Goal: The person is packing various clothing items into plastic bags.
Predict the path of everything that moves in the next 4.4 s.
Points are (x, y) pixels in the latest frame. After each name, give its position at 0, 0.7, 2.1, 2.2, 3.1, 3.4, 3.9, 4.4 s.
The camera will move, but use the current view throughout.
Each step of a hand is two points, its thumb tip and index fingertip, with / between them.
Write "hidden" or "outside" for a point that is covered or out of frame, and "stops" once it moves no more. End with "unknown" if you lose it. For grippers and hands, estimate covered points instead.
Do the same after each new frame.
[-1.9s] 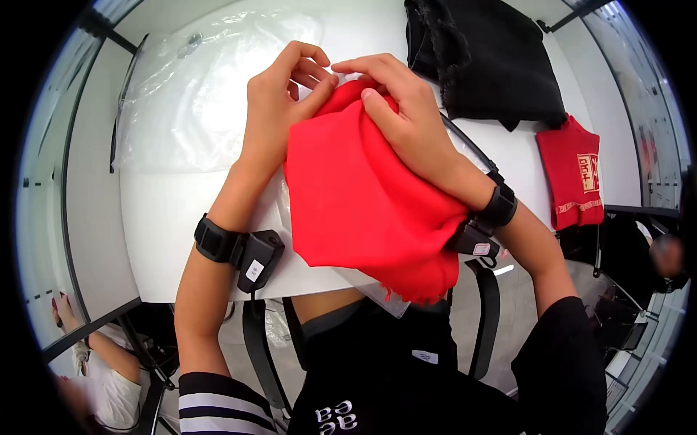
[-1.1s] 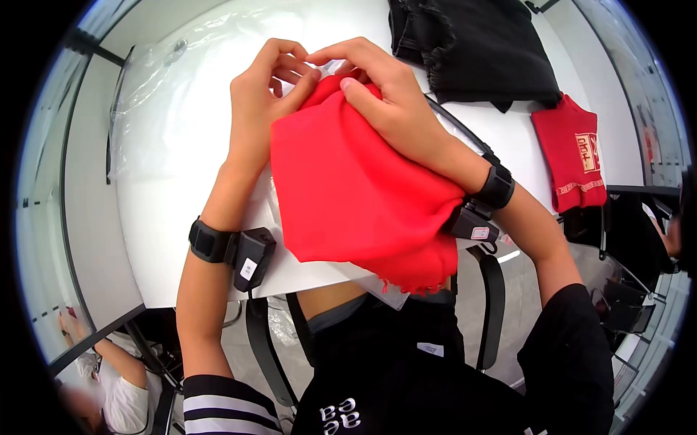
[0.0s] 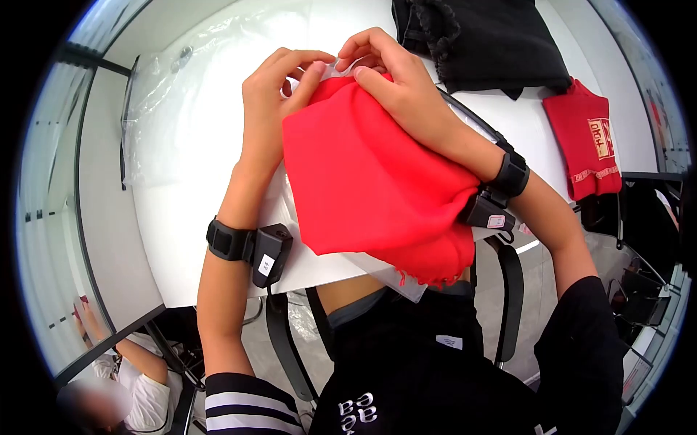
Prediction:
bright red fringed scarf: (376, 181) (377, 181) (384, 178) (384, 178) (387, 184) stops
left hand: (320, 65)/(331, 60) (305, 59)/(302, 70) (330, 67)/(328, 70) (331, 68)/(333, 70) (334, 68)/(327, 63) (335, 71)/(322, 68) (337, 77)/(324, 73) (335, 79)/(327, 75)
right hand: (358, 68)/(348, 54) (363, 67)/(342, 44) (367, 50)/(364, 47) (363, 51)/(360, 50) (345, 67)/(347, 61) (348, 72)/(345, 68) (348, 82)/(344, 80) (346, 83)/(344, 80)

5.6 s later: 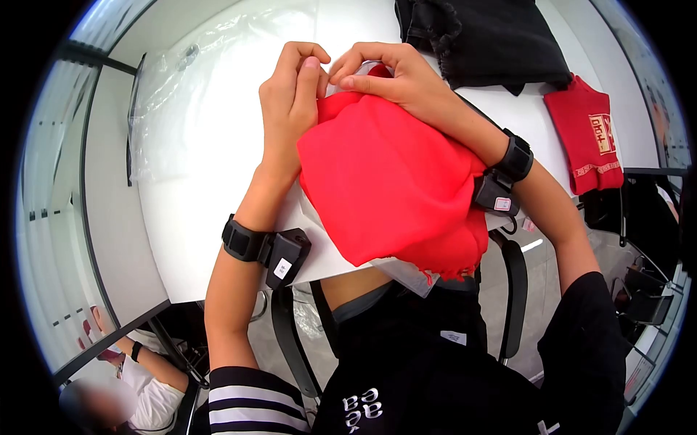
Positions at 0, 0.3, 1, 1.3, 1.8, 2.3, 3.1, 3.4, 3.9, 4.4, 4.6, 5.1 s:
left hand: (312, 56)/(327, 60) (313, 55)/(326, 60) (329, 60)/(334, 64) (335, 65)/(337, 65) (336, 69)/(339, 68) (337, 68)/(338, 67) (324, 69)/(322, 83) (332, 73)/(326, 89) (329, 71)/(317, 94) stops
right hand: (345, 78)/(342, 80) (346, 81)/(340, 75) (348, 81)/(341, 57) (348, 79)/(341, 56) (346, 78)/(341, 56) (348, 80)/(339, 58) (347, 82)/(342, 75) (348, 81)/(337, 75) (349, 84)/(344, 79) (349, 83)/(339, 77) (349, 83)/(344, 78) (349, 82)/(338, 77)

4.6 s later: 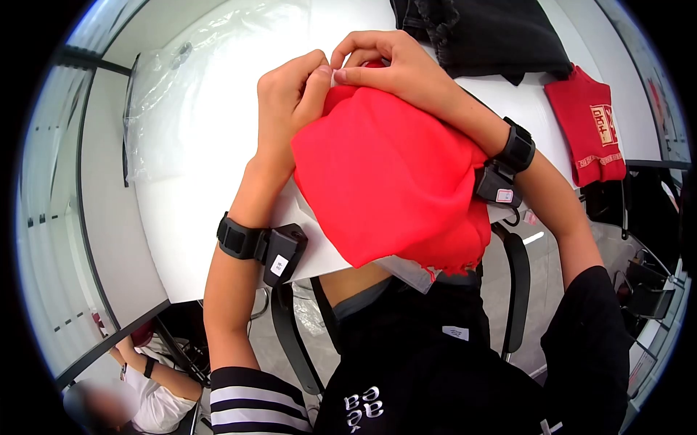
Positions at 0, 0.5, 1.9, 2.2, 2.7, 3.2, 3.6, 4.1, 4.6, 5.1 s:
left hand: (324, 62)/(312, 85) (325, 64)/(315, 85) (330, 65)/(328, 67) (326, 68)/(323, 72) (329, 67)/(330, 58) (328, 68)/(332, 60) (329, 64)/(332, 54) (329, 66)/(343, 50) stops
right hand: (342, 74)/(338, 69) (343, 72)/(332, 68) (347, 71)/(336, 54) stops

